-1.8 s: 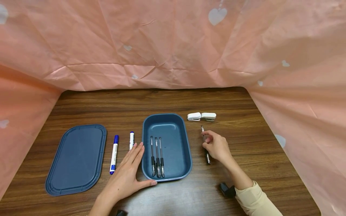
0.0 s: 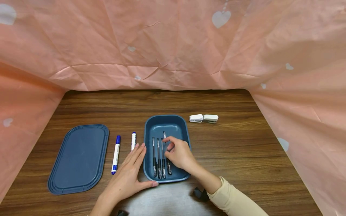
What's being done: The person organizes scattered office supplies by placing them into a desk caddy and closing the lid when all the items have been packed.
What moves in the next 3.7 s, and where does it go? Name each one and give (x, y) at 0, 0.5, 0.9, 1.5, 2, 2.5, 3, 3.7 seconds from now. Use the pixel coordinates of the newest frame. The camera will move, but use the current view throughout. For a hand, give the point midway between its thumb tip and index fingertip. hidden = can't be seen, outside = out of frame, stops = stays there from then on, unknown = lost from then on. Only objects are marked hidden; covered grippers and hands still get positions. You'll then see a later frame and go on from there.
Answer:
right hand: (167, 147) (168, 151) (168, 152) (168, 152) (168, 150) (168, 146) (169, 144) (183, 119)

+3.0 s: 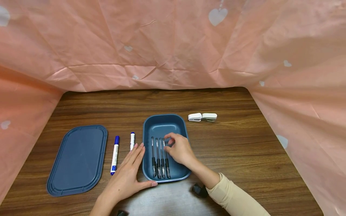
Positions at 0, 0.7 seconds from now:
right hand: (168, 143) (181, 119)

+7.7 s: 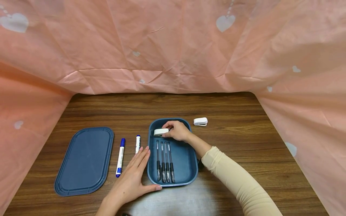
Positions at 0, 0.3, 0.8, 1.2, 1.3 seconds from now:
right hand: (166, 133) (166, 133) (167, 132) (166, 127) (167, 125)

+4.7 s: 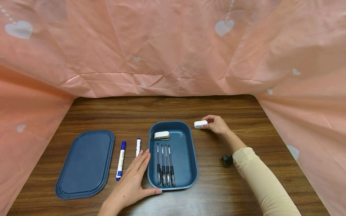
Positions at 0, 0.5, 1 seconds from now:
white mini stapler: (201, 125) (200, 124) (198, 113)
right hand: (205, 124) (204, 124) (203, 113)

